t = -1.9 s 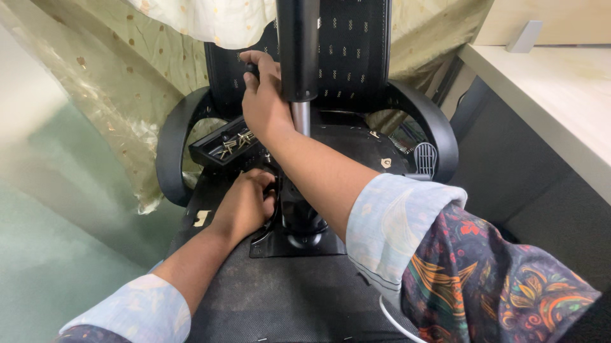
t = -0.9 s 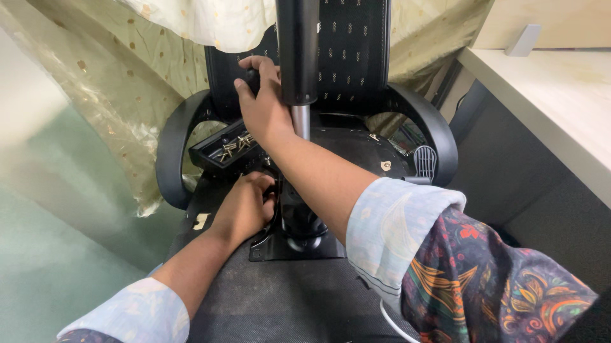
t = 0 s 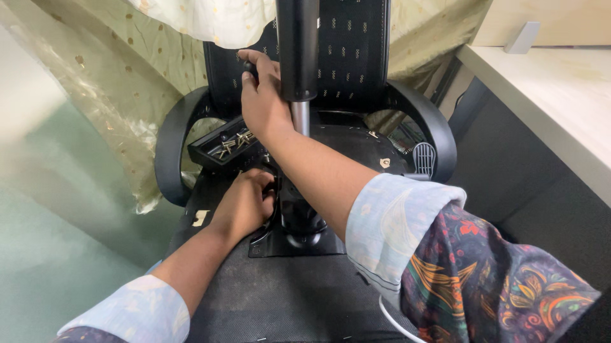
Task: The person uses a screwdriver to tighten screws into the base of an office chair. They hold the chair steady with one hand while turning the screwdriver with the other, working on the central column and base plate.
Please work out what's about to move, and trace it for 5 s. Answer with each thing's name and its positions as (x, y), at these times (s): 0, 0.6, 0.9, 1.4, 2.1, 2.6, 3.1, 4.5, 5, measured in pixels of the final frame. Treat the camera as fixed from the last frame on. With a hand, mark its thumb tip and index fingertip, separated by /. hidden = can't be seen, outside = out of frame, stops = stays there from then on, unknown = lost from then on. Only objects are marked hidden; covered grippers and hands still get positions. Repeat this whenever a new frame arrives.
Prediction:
right hand: (245, 75)/(241, 57) (233, 81)/(241, 61) (244, 74)/(241, 56) (239, 76)/(242, 57) (237, 78)/(239, 62) (239, 78)/(242, 64) (243, 74)/(241, 57) stops

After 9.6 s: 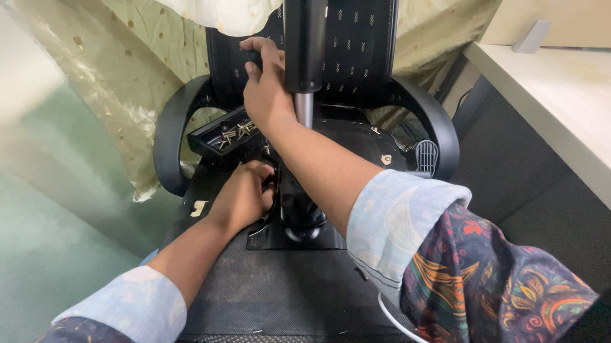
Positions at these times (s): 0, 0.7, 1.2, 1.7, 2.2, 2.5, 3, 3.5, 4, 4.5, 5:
black-handled screwdriver: (256, 62) (257, 58) (260, 61) (254, 65) (240, 65) (237, 91) (376, 97) (382, 135) (348, 147) stops
left hand: (269, 189)/(270, 173) (270, 186)/(272, 171) (269, 188)/(271, 175) (262, 177)/(270, 165) (259, 139)/(262, 139) (277, 153)/(273, 142) (267, 147)/(271, 140) (267, 145)/(266, 140) (269, 145)/(269, 139) (277, 143)/(266, 143) (273, 145)/(268, 144)
right hand: (251, 65)/(246, 47) (253, 64)/(249, 42) (258, 66)/(252, 44) (252, 67)/(245, 43) (235, 74)/(228, 42) (227, 105)/(221, 64) (392, 87)/(431, 64) (396, 121)/(429, 115) (340, 150)/(358, 129) stops

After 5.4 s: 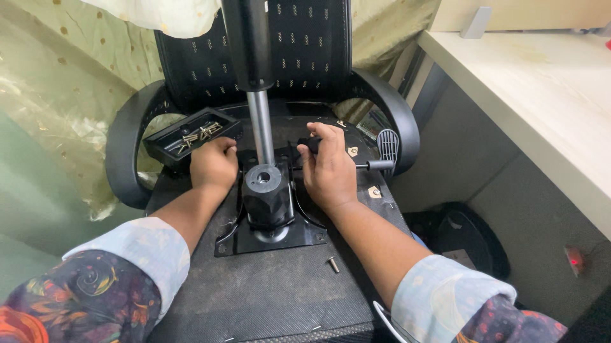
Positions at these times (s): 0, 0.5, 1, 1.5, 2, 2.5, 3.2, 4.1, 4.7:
black-handled screwdriver: (308, 145) (309, 144) (309, 145) (312, 146) (320, 146) (365, 113) (382, 103) (383, 98) (376, 104)
left hand: (233, 145)/(233, 141) (239, 146)/(229, 147) (222, 154)/(223, 148) (221, 180)/(223, 175) (223, 188)/(226, 181) stops
right hand: (302, 147)/(314, 125) (302, 147)/(314, 124) (303, 146)/(316, 123) (307, 146)/(322, 121) (310, 143)/(341, 119) (351, 110)/(379, 88) (389, 80)/(409, 55) (380, 80)/(397, 55) (372, 77)/(396, 53)

